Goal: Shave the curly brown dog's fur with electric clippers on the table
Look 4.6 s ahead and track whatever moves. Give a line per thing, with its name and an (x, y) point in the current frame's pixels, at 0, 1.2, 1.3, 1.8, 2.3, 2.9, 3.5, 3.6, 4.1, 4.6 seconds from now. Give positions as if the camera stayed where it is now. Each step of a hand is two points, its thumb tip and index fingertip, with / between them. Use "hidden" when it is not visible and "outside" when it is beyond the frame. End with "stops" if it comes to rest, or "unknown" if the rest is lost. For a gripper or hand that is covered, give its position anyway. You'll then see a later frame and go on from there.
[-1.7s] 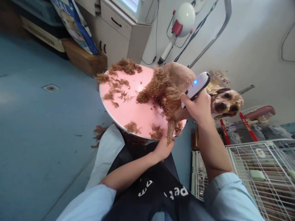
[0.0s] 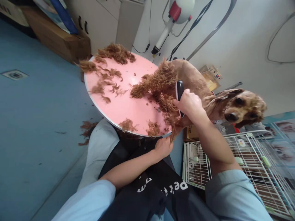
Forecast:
white and black electric clippers: (180, 97) (163, 114) (165, 106) (163, 112) (183, 137) (199, 121) (185, 114) (186, 120) (173, 123) (169, 131)
curly brown dog: (194, 90) (194, 92) (194, 91) (196, 92) (189, 95) (183, 95) (183, 94) (182, 94) (192, 96) (201, 98)
left hand: (171, 141)/(172, 138) (175, 142)/(177, 139) (175, 142)/(178, 139) (172, 143)/(175, 140) (168, 139)/(166, 136) (167, 149)/(164, 146) (164, 152)/(159, 147) (164, 152)/(157, 149) (166, 159)/(159, 158) (177, 162)/(172, 159)
right hand: (174, 101)/(184, 95) (160, 116)/(164, 110) (162, 109)/(166, 104) (162, 119)/(164, 111) (176, 142)/(177, 131) (190, 123)/(193, 116) (185, 119)/(180, 111) (185, 121)/(181, 114) (167, 125)/(172, 119) (163, 130)/(171, 121)

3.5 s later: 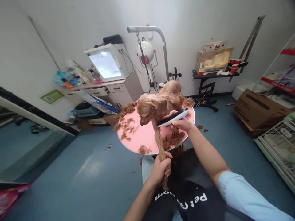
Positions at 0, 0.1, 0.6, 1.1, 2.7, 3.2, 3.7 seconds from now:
white and black electric clippers: (174, 118) (180, 121) (169, 131) (165, 141) (186, 87) (163, 80) (167, 96)
curly brown dog: (162, 104) (161, 105) (163, 103) (163, 102) (153, 104) (148, 106) (149, 108)
left hand: (172, 161)/(170, 158) (170, 161)/(167, 160) (158, 167)/(159, 168) (154, 167)/(156, 166) (168, 123)/(164, 118) (174, 117)/(172, 123) (171, 125)/(167, 130)
right hand: (173, 123)/(171, 117) (174, 124)/(175, 119) (162, 136)/(165, 129) (156, 142)/(161, 132) (174, 94)/(174, 91) (157, 90)/(160, 87) (159, 104)/(160, 100)

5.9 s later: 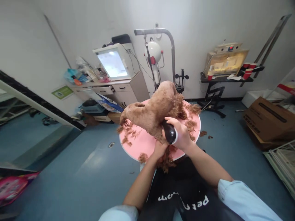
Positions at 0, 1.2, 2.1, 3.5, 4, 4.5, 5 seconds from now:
white and black electric clippers: (169, 131) (174, 131) (181, 126) (182, 108) (185, 108) (183, 100) (186, 99)
curly brown dog: (153, 112) (152, 112) (151, 112) (147, 113) stops
left hand: (171, 138)/(169, 135) (170, 139)/(170, 140) (169, 140)/(167, 143) (164, 141)/(163, 145) (162, 141)/(160, 145) stops
right hand: (166, 130)/(165, 124) (164, 132)/(173, 126) (167, 128)/(175, 120) (177, 113)/(181, 106) (177, 109)/(182, 102) (177, 103)/(182, 97) (178, 100)/(180, 96)

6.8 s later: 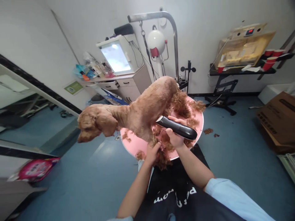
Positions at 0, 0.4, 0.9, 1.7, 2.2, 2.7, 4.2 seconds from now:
white and black electric clippers: (177, 128) (171, 135) (164, 134) (176, 119) (174, 110) (177, 110) (171, 118)
curly brown dog: (142, 112) (141, 112) (141, 112) (139, 111) (139, 110) (140, 109) (139, 107)
left hand: (161, 141)/(160, 145) (160, 141)/(159, 145) (160, 140)/(158, 141) (157, 140)/(155, 143) (157, 140)/(154, 142) (158, 140)/(155, 142) (158, 144)/(160, 147)
right hand: (165, 128)/(173, 121) (160, 135)/(169, 128) (157, 132)/(159, 129) (168, 119)/(172, 111) (170, 114)/(172, 108) (172, 110)/(174, 104) (167, 120)/(169, 115)

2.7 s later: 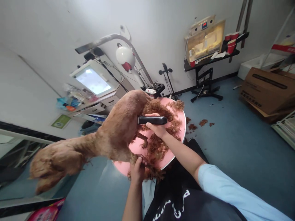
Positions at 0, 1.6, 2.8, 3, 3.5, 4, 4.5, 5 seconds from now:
white and black electric clippers: (153, 120) (150, 130) (139, 147) (133, 162) (132, 160) (141, 155) (144, 141) (144, 136)
left hand: (142, 156)/(141, 159) (145, 159)/(150, 160) (115, 203)/(116, 220) (112, 203)/outside (109, 204)/outside (108, 206)/outside (108, 205)/outside (110, 204)/outside
right hand: (146, 122)/(148, 114) (145, 133)/(147, 127) (137, 151)/(133, 148) (132, 163)/(128, 160) (130, 162)/(126, 159) (141, 150)/(137, 151) (142, 145)/(139, 144) (143, 139)/(139, 138)

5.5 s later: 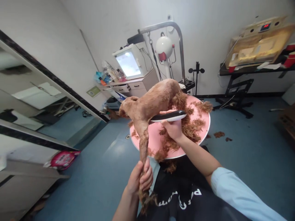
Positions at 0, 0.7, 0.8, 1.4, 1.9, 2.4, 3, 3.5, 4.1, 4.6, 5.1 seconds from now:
white and black electric clippers: (169, 117) (157, 109) (156, 109) (156, 116) (169, 144) (166, 148) (185, 140) (186, 140) (185, 143) (186, 146) (188, 142)
left hand: (142, 162)/(143, 174) (145, 161)/(148, 171) (146, 162)/(149, 171) (148, 158)/(151, 166) (152, 144)/(155, 153) (155, 144)/(157, 152) (164, 137)/(163, 139) (165, 139)/(164, 140) (165, 139)/(166, 140) (163, 140)/(165, 140) (163, 141)/(164, 141)
right hand: (160, 122)/(161, 116) (149, 111)/(156, 109) (149, 109)/(157, 108) (150, 116)/(159, 115) (166, 145)/(167, 144) (164, 156)/(163, 151) (181, 138)/(184, 137) (177, 141)/(182, 137) (178, 142)/(182, 139) (180, 146)/(184, 143) (179, 142)/(184, 138)

